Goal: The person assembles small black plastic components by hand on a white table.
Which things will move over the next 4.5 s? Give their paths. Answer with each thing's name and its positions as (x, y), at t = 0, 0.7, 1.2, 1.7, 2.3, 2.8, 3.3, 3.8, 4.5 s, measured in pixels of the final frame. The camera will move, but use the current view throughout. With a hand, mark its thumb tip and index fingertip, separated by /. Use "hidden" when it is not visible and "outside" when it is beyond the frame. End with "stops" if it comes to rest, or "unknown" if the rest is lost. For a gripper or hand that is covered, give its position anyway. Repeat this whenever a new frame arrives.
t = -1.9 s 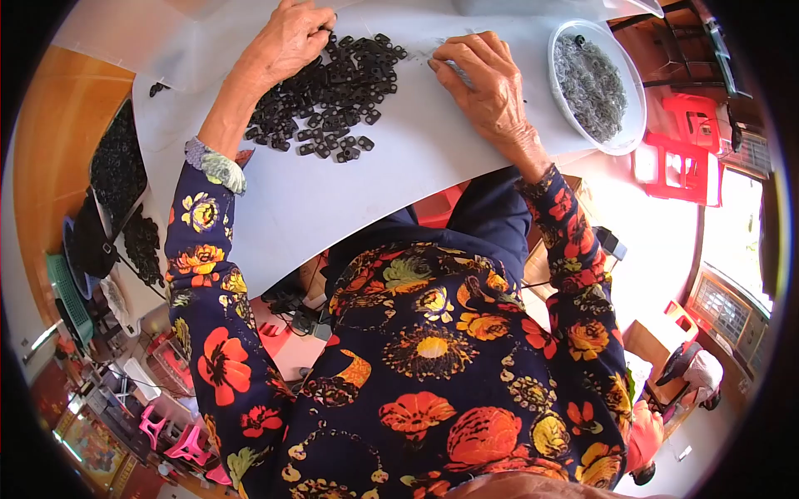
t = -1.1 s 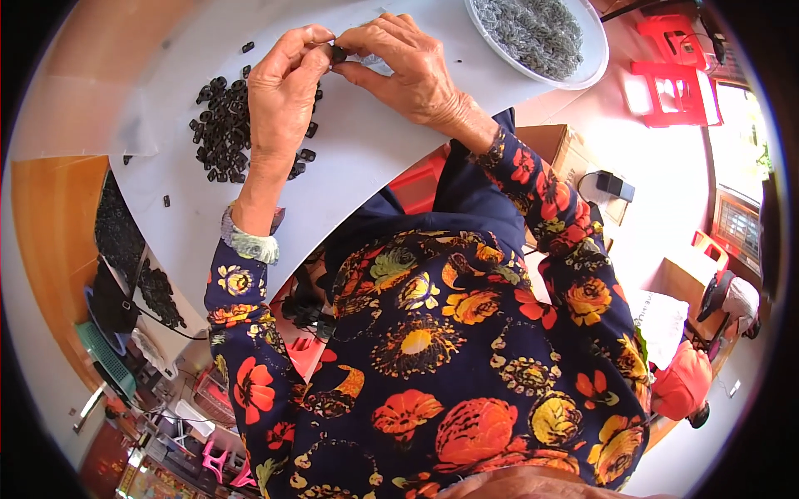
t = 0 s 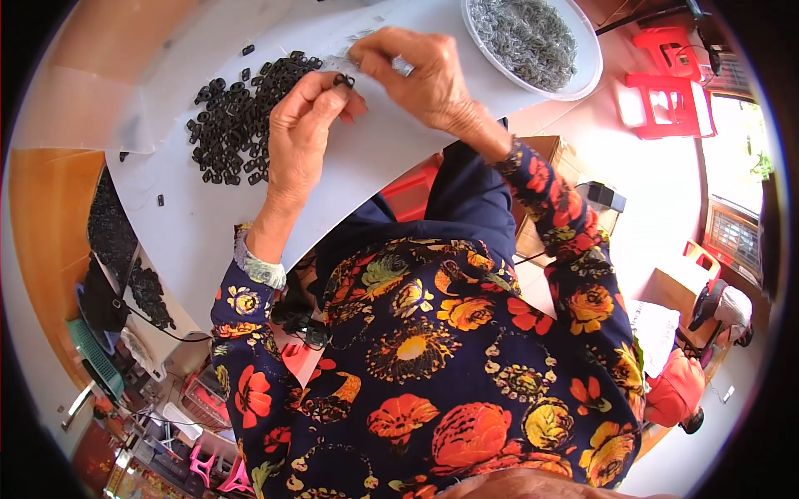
small black plastic piece: (343, 81) (359, 95) (354, 96) (360, 99) (356, 98) (356, 97) (354, 97) (352, 95) (356, 88)
tiny metal spring: hidden hidden (367, 89) (361, 88) (357, 90) (354, 94) (353, 94) (350, 92) hidden
left hand: (341, 91)/(353, 85) (353, 104)/(364, 102) (344, 99)/(359, 102) (351, 101)/(363, 108) (350, 101)/(360, 108) (351, 99)/(360, 105) (346, 100)/(360, 101) (345, 100)/(358, 103) (349, 95)/(361, 93)
right hand: (363, 57)/(359, 47) (394, 16)/(402, 20) (374, 84)/(368, 78) (369, 85)/(361, 68) (365, 86)/(359, 69) (356, 85)/(359, 84) (352, 83)/(358, 86) (352, 81)/(356, 84) (355, 78)/(362, 87)

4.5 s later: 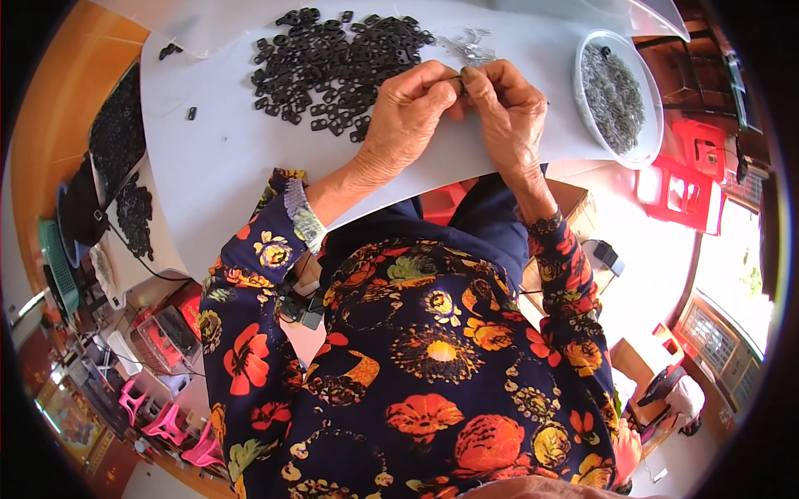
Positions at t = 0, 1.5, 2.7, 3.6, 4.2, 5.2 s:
small black plastic piece: hidden (310, 25) (452, 63) (455, 68) (455, 78) (461, 89)
left hand: (454, 87)/(462, 90) (306, 27)/(310, 18) (452, 51)/(437, 65) (452, 58)/(444, 71) (451, 68)/(443, 64) (462, 78)/(440, 88)
right hand: (464, 72)/(465, 84) (464, 94)/(462, 91) (465, 84)/(462, 56) (449, 91)/(455, 58) (447, 101)/(461, 74) (452, 101)/(464, 87)

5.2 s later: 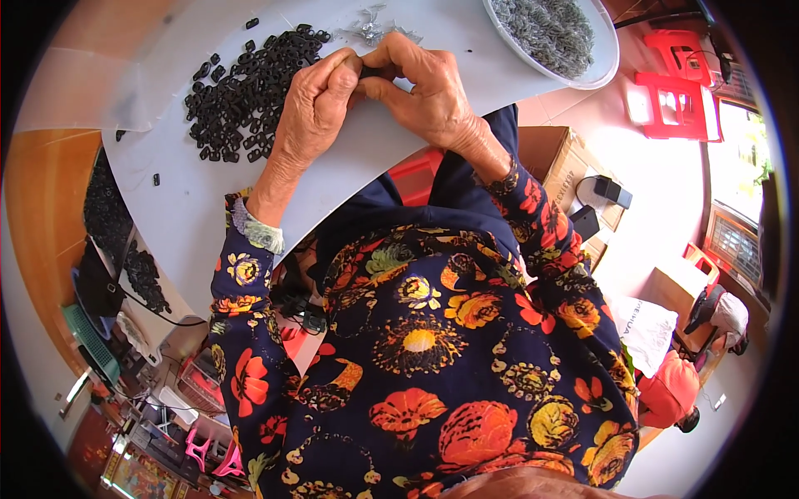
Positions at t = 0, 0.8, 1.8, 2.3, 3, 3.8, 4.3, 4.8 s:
small black plastic piece: (368, 74) (353, 82) hidden hidden hidden hidden hidden hidden
small black plastic piece: (368, 70) (353, 79) hidden hidden hidden hidden hidden hidden
small black plastic piece: hidden hidden hidden hidden (252, 54) (342, 70) (343, 87) (325, 68)
left hand: (360, 61)/(350, 78) (347, 74)/(335, 90) (204, 64)/(199, 65) (238, 58)/(238, 52) (256, 59)/(256, 53) (332, 79)/(334, 69) (338, 92)/(338, 86) (258, 26)/(260, 14)
right hand: (366, 84)/(371, 67) (359, 87)/(364, 78) (396, 57)/(387, 54) (386, 58)/(377, 56) (378, 66)/(373, 60) (360, 81)/(357, 68) (360, 89)/(349, 76) (369, 80)/(358, 71)

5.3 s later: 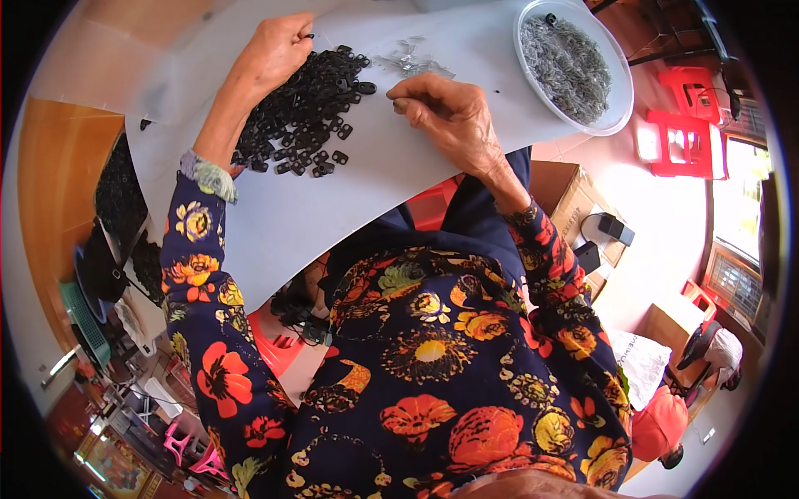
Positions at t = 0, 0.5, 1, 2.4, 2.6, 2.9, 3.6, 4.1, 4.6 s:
small black plastic piece: (308, 36) (388, 87) (392, 108) (396, 109) (397, 110) (397, 110) (395, 103) (392, 104) (395, 95)
left hand: (304, 41)/(296, 40) (384, 94)/(393, 94) (387, 108)/(393, 110) (388, 107)/(394, 107) (389, 109)/(396, 109) (392, 113)/(396, 112) (389, 106)/(393, 100) (388, 108)/(395, 104) (389, 102)/(395, 95)
right hand: (407, 105)/(396, 96) (401, 94)/(400, 90) (421, 28)/(425, 28) (412, 97)/(403, 81) (415, 102)/(401, 83) (410, 107)/(397, 89) (394, 87)/(399, 92) (394, 88)/(396, 94) (401, 96)/(404, 91)

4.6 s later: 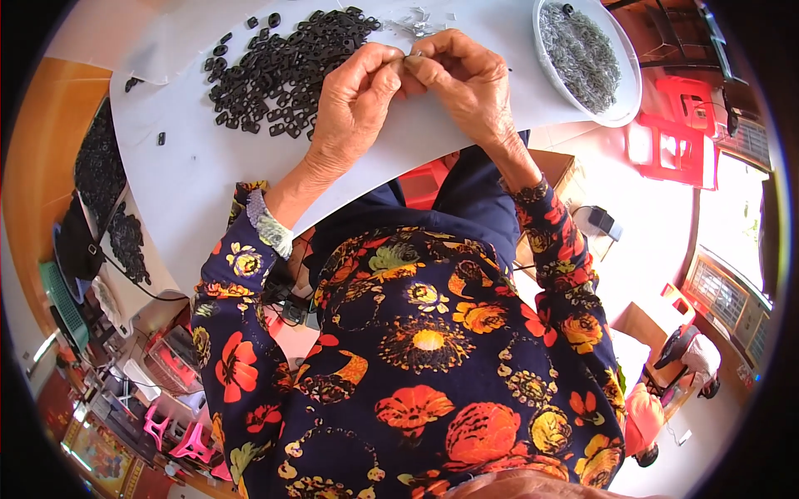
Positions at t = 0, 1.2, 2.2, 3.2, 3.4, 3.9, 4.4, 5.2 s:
small black plastic piece: (404, 61) (420, 66) (422, 68) (411, 71) (418, 65) (417, 64) (418, 63) (412, 68)
small black plastic piece: hidden (377, 27) (393, 80) (417, 57) (418, 54) (417, 52) (419, 52) (413, 62)
left hand: (398, 67)/(404, 61) (374, 32)/(375, 22) (382, 85)/(395, 65) (415, 54)/(410, 57) (412, 35)/(400, 53) (415, 55)/(406, 71) (416, 50)/(410, 64) (405, 53)/(393, 66)
right hand: (411, 63)/(413, 58) (428, 70)/(419, 63) (429, 67)/(420, 58) (424, 72)/(420, 44) (430, 71)/(426, 42) (431, 68)/(425, 42) (434, 66)/(427, 43) (408, 84)/(411, 50)

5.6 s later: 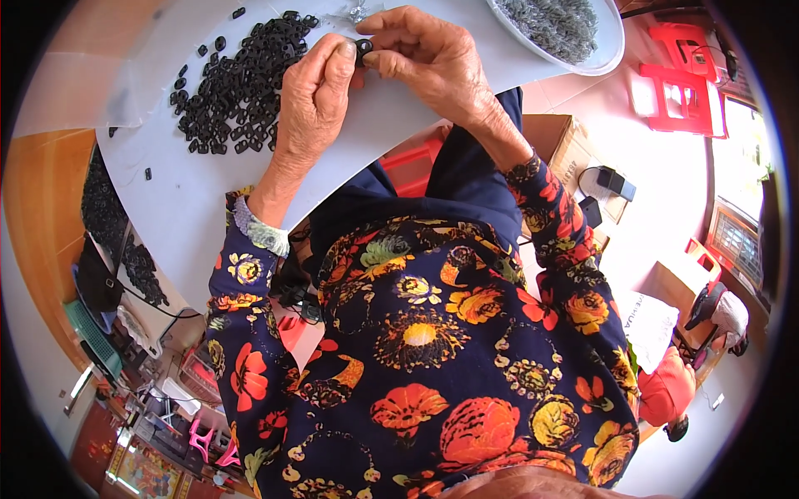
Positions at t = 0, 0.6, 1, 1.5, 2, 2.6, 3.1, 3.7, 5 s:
small black plastic piece: (363, 56) (362, 58) (365, 58) (367, 58) (357, 58) (347, 58) outside hidden hidden
small black plastic piece: (363, 47) (362, 52) (365, 53) (367, 54) (357, 51) (346, 54) outside hidden hidden
left hand: (355, 44)/(355, 58) (351, 44)/(348, 57) (353, 46)/(349, 62) (356, 46)/(350, 64) (343, 41)/(342, 65) (330, 49)/(325, 75) (364, 45)/(371, 71) (222, 20)/(219, 24) (247, 16)/(239, 18)
right hand: (374, 59)/(363, 31) (360, 77)/(362, 45) (365, 71)/(362, 45) (365, 72)/(367, 48) (357, 77)/(357, 46) (347, 70)/(347, 55) outside (390, 10)/(384, 2) (390, 36)/(382, 22)

